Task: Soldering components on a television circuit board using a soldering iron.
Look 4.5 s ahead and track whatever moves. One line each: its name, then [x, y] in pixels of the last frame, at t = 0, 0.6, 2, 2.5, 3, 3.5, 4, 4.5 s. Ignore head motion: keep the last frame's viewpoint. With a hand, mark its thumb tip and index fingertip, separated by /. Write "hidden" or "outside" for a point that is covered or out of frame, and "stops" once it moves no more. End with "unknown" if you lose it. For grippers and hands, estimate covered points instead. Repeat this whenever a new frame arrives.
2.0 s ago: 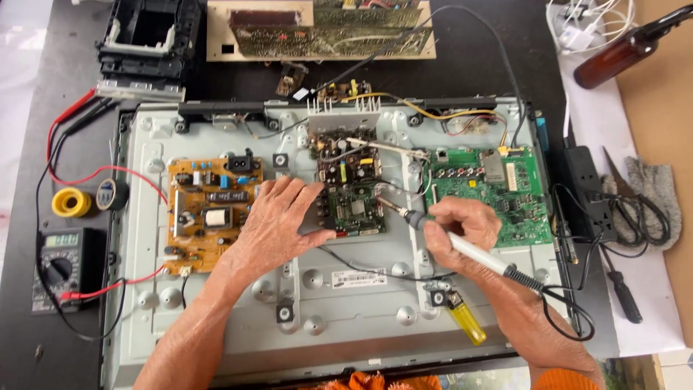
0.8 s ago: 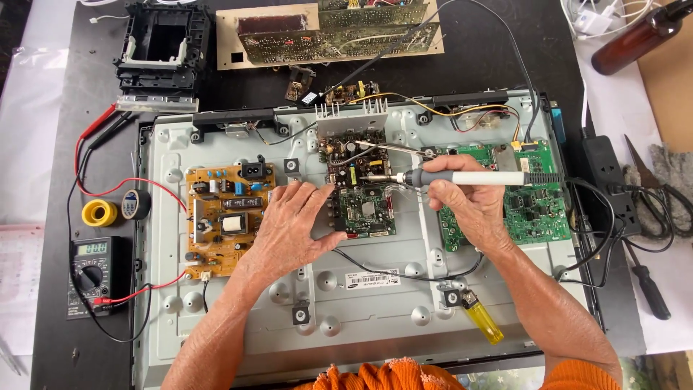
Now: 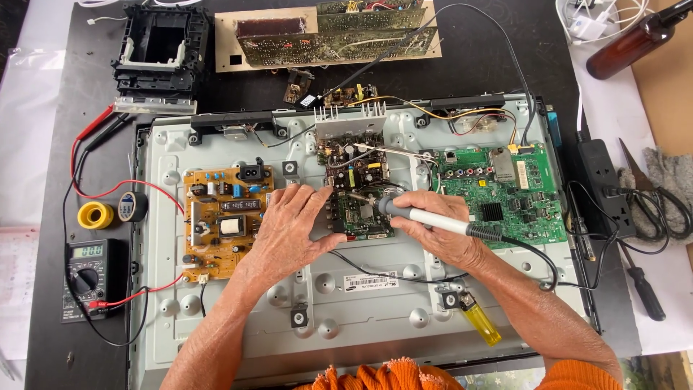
white and grey soldering iron: [419, 216] [420, 206] [425, 186] [417, 195] [409, 205] [412, 192] [418, 192] [408, 210]
right hand: [392, 216]/[397, 199] [393, 206]/[398, 191] [408, 200]/[411, 170] [399, 206]/[390, 175] [373, 210]/[373, 193] [375, 195]/[379, 187] [384, 194]/[385, 186] [370, 206]/[373, 198]

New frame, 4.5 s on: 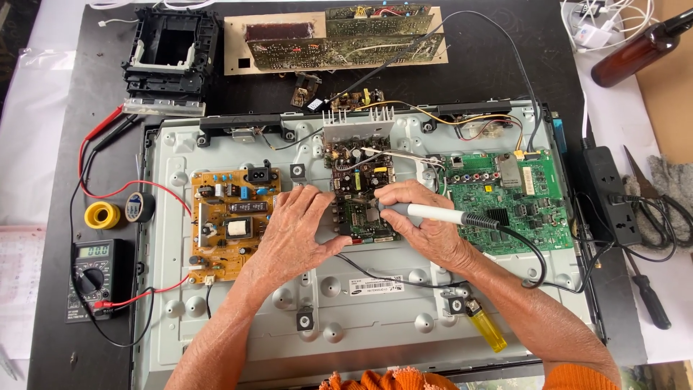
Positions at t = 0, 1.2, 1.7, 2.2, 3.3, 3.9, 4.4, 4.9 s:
white and grey soldering iron: [417, 211] [420, 207] [422, 202] [426, 201] [424, 196] [420, 204] stops
right hand: [379, 207]/[382, 200] [382, 212]/[384, 198] [394, 201]/[389, 189] [400, 200]/[405, 189] [405, 195]/[396, 190] [399, 201]/[389, 195] [406, 203]/[395, 199] [402, 203]/[392, 203]

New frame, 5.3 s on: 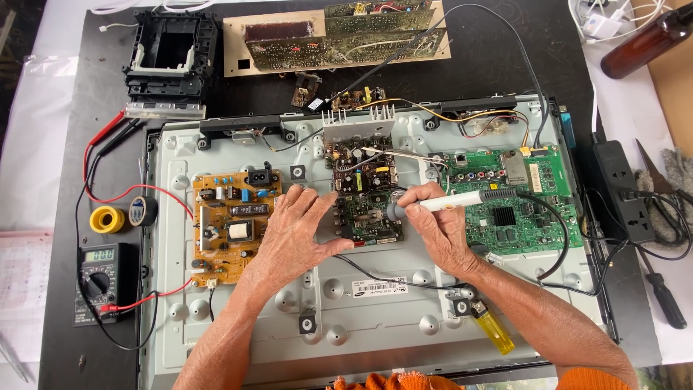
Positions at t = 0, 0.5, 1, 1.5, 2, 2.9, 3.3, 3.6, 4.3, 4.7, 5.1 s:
white and grey soldering iron: [428, 205] [424, 208] [428, 205] [427, 209] [429, 207] [424, 218] [423, 228] [424, 221] [428, 216] [439, 211] [441, 206]
right hand: [405, 201]/[395, 203] [402, 205]/[391, 207] [411, 204]/[402, 209] [409, 203]/[398, 207] [408, 202]/[397, 208] [400, 217]/[392, 217] [399, 226]/[391, 223] [403, 219]/[392, 218] [409, 211]/[398, 212] [421, 202]/[403, 205] [427, 201]/[410, 205]

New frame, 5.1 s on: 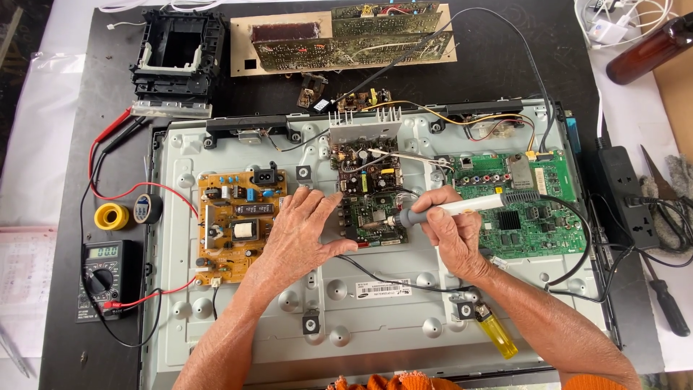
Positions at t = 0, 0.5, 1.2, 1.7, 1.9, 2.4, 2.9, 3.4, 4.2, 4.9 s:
right hand: [432, 204]/[415, 208] [435, 199]/[418, 204] [418, 212]/[404, 214] [425, 214]/[412, 214] [424, 213]/[410, 214] [424, 211]/[410, 213] [422, 211]/[409, 212] [422, 206]/[410, 210] [434, 203]/[419, 206] [430, 205]/[418, 209]

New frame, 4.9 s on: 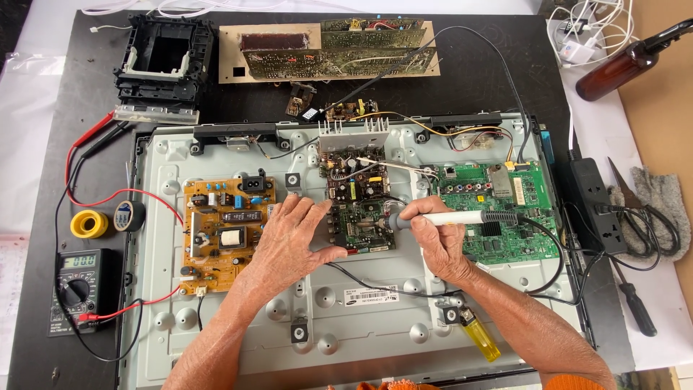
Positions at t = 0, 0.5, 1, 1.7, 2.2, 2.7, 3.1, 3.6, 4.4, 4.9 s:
white and grey soldering iron: [429, 219] [428, 219] [428, 221] [429, 226] [423, 233] [417, 234] [421, 238] [420, 222] [433, 231] [447, 205]
right hand: [417, 215]/[405, 219] [415, 216]/[404, 220] [412, 216]/[401, 219] [413, 220]/[400, 221] [410, 228]/[398, 226] [398, 238]/[386, 208] [401, 239]/[389, 220] [404, 221]/[392, 212] [415, 235]/[400, 218] [419, 212]/[418, 199]

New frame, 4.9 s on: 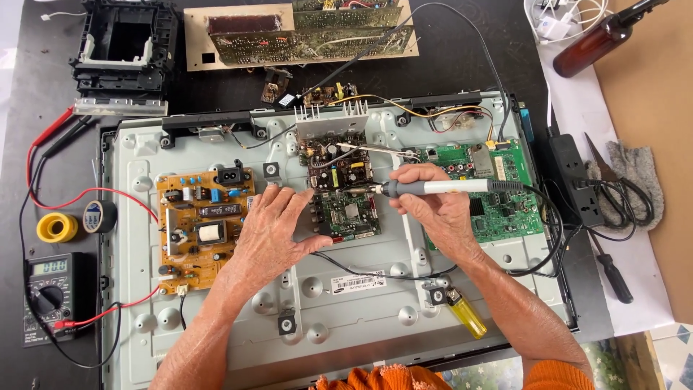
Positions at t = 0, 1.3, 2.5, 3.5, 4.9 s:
white and grey soldering iron: [431, 187] [425, 194] [433, 191] [460, 186] [440, 168]
right hand: [403, 195]/[402, 182] [395, 200]/[401, 180] [404, 194]/[413, 178] [427, 183]/[442, 169] [411, 167]/[418, 152]

